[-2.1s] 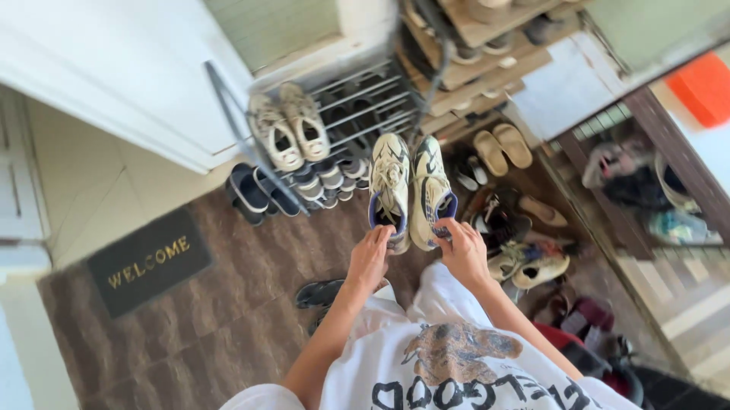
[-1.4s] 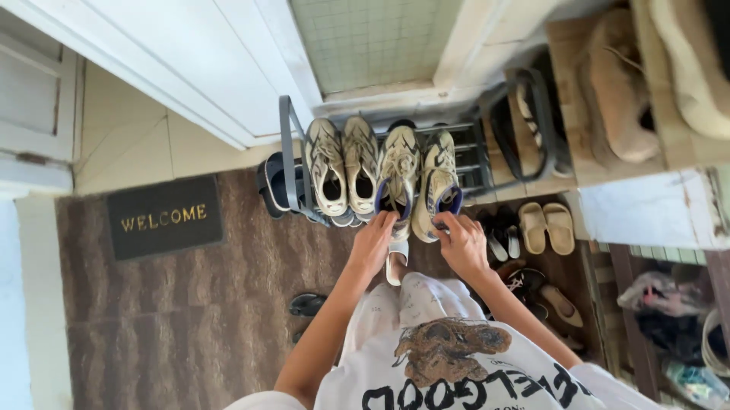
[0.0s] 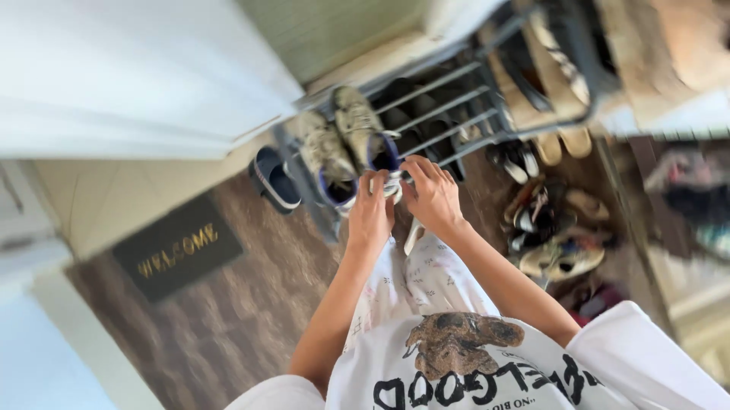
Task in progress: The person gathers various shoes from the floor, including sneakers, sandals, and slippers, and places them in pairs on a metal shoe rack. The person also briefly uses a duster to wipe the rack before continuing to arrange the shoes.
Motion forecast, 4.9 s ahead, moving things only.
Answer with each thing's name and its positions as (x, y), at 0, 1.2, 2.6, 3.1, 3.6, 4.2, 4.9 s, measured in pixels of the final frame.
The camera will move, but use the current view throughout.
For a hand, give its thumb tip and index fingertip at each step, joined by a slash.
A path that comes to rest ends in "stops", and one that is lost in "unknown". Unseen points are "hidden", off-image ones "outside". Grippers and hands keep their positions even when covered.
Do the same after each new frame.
cream lace-up sneaker: (543, 255) (543, 255) (543, 255) (523, 237) (558, 250) (674, 269) (556, 239)
cream lace-up sneaker: (570, 263) (570, 263) (570, 263) (550, 242) (578, 254) (712, 289) (620, 237)
left hand: (393, 201)/(385, 174) (620, 348)/(635, 334) (522, 255)/(527, 248) (501, 252)/(502, 249) (533, 273)/(534, 265) (630, 315)/(629, 304) (550, 316)/(541, 301)
right hand: (403, 183)/(402, 168) (687, 409)/outside (544, 265)/(552, 258) (524, 255)/(531, 256) (553, 275)/(561, 274) (678, 335)/(696, 335) (615, 327)/(636, 317)

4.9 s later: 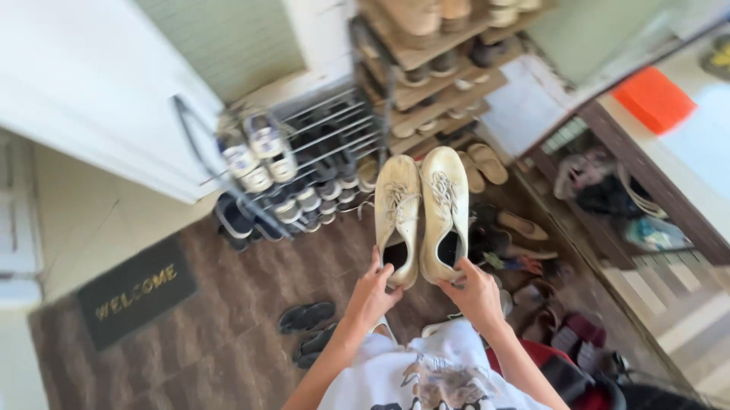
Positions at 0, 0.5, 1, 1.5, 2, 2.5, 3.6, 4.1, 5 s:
cream lace-up sneaker: (397, 220) (319, 215) (274, 185) (259, 179) (268, 182) (268, 168) stops
cream lace-up sneaker: (444, 214) (358, 195) (310, 165) (287, 165) (296, 171) (297, 153) stops
black sneaker with pink logo: (460, 225) (460, 225) (460, 225) (460, 225) (460, 225) (460, 225) (460, 225) (460, 225) (442, 225)
black sneaker with pink logo: (474, 248) (474, 248) (474, 248) (474, 248) (474, 248) (474, 248) (474, 248) (474, 248) (444, 247)
left hand: (401, 289)/(392, 275) (340, 277)/(332, 271) (293, 236)/(286, 229) (271, 215)/(270, 206) (279, 222)/(271, 215) (262, 208)/(247, 197) (450, 251)/(451, 237) (450, 252)/(451, 241) (424, 252)/(425, 247)
right hand: (441, 285)/(457, 274) (377, 262)/(387, 248) (323, 218)/(332, 206) (294, 200)/(301, 192) (299, 211)/(301, 205) (290, 197)/(287, 187) (488, 280)/(501, 266) (470, 270)/(476, 263) (420, 268)/(422, 263)

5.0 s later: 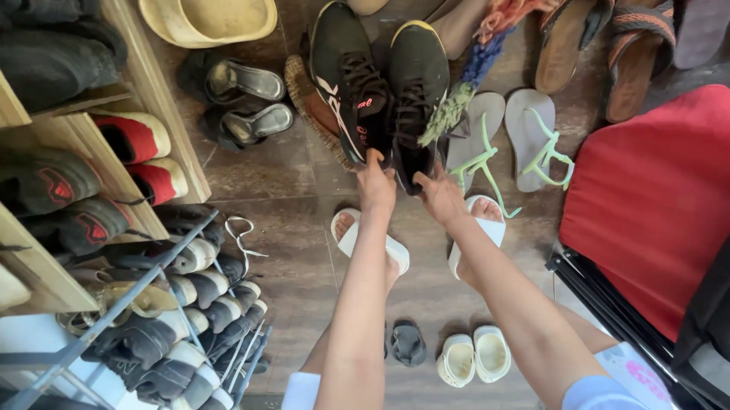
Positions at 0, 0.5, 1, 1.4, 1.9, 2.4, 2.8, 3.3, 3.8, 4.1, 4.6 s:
black sneaker with pink logo: (348, 85) (358, 162) hidden hidden hidden hidden hidden outside outside hidden hidden
black sneaker with pink logo: (417, 105) (433, 166) hidden hidden hidden hidden hidden outside outside outside outside
left hand: (393, 172)/(383, 159) (393, 241)/(377, 234) unknown
right hand: (422, 196)/(416, 182) (439, 259)/(457, 239) unknown

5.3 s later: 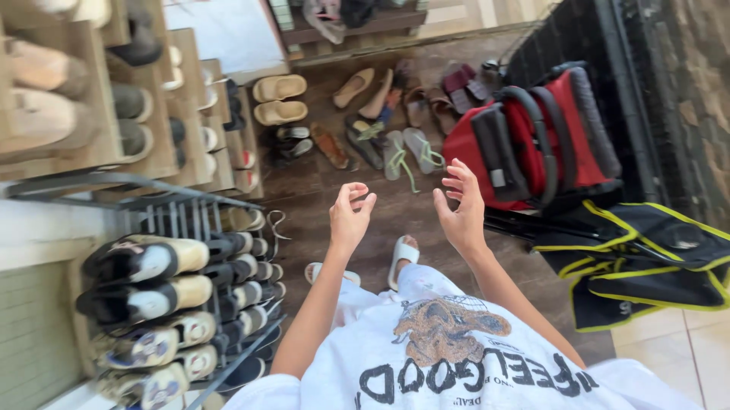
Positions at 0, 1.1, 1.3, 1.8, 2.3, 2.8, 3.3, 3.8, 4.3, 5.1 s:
pair of dark ballet flats: (364, 139) (364, 139) (364, 139) (364, 139) (364, 139) (364, 139) (364, 139) (349, 150) (353, 136) (343, 112)
left hand: (373, 196)/(363, 189) (427, 112)/(419, 107) (436, 97)/(427, 96) (442, 106)/(436, 105) (404, 129)/(400, 131) (380, 161)/(374, 164) (361, 183)/(352, 187) (362, 177)/(362, 187) (370, 170)/(367, 177) (363, 135)/(351, 140)
right hand: (435, 190)/(447, 168) (489, 100)/(500, 82) (499, 77)/(508, 62) (465, 85)/(466, 76) (420, 117)/(420, 112) (385, 152)/(384, 150) (366, 166)/(366, 157) (362, 181)/(364, 176) (365, 157)/(368, 155) (362, 122)/(357, 110)

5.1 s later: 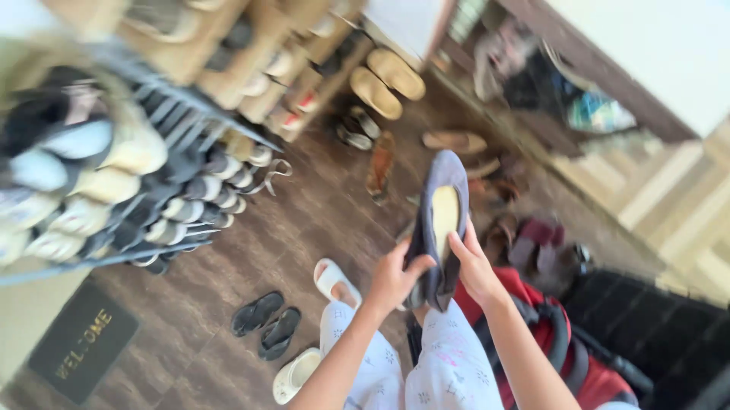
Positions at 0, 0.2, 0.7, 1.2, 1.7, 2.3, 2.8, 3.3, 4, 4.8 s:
pair of dark ballet flats: (440, 225) (365, 260) outside outside (4, 97) (167, 116) (212, 124) (195, 70) stops
left hand: (433, 258)/(415, 237) (400, 294)/(367, 257) (52, 361)/(78, 302) (30, 277)/(68, 243) (30, 132)/(78, 137) (153, 143)/(156, 139) (141, 137)/(139, 129) (166, 114)/(160, 96) (420, 205)/(417, 186) (439, 164)/(433, 157)
right hand: (449, 234)/(460, 209) (409, 256)/(425, 219) (107, 324)/(175, 267) (44, 302)/(108, 233) (99, 159)/(157, 116) (200, 149)/(220, 122) (242, 160)/(255, 134) (202, 147)/(192, 104) (499, 264)/(518, 247) (502, 192)/(504, 185)

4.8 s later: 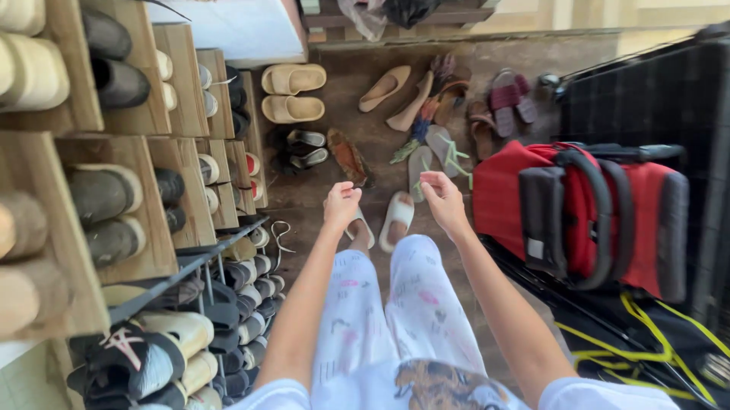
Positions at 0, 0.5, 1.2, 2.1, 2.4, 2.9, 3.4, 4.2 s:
pair of brown woven flats: (348, 157) (348, 157) (337, 171) (351, 154) (334, 151) (216, 281) outside outside
left hand: (359, 191)/(351, 186) (343, 182)/(337, 183) (345, 189)/(333, 189) (356, 180)/(344, 179) (344, 186)/(329, 178) (238, 326)/(224, 309) outside outside/(125, 409)
right hand: (423, 187)/(420, 176) (364, 168)/(364, 165) (347, 180)/(354, 174) (359, 169)/(368, 158) (357, 161)/(361, 153) (279, 236)/(270, 226) outside outside/(64, 387)

